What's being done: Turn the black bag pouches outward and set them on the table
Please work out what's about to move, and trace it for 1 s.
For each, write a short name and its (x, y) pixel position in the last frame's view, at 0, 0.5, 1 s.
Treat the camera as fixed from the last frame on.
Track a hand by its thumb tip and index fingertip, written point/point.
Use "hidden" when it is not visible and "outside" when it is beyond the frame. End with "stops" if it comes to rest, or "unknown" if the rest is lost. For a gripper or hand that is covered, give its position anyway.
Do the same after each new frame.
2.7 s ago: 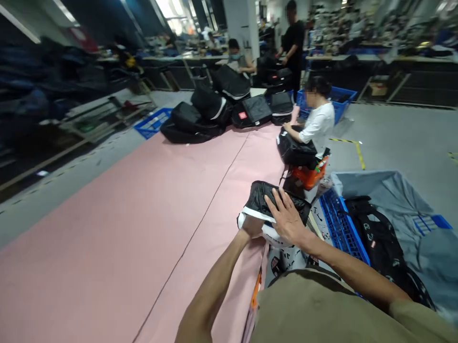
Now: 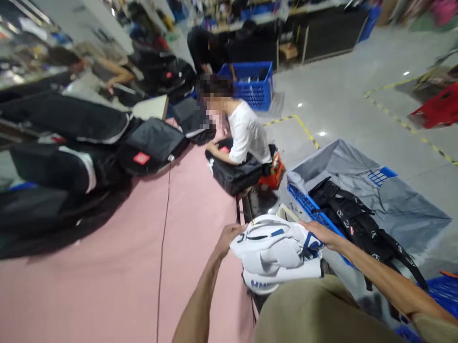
black bag pouch with white NEW YORK exterior: (278, 252) (287, 258) (307, 257)
left hand: (251, 227)/(241, 238) (254, 244)/(252, 254) (275, 272)/(280, 278)

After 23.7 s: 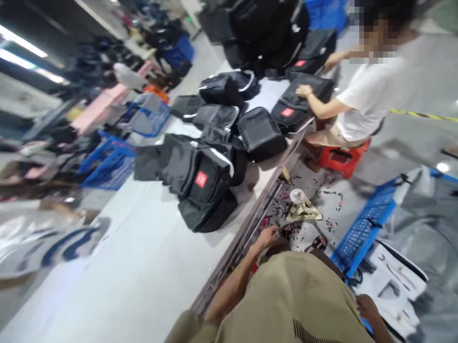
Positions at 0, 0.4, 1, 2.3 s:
left hand: (277, 234)/(280, 230) (258, 256)/(261, 249) (216, 206)/(203, 193) unknown

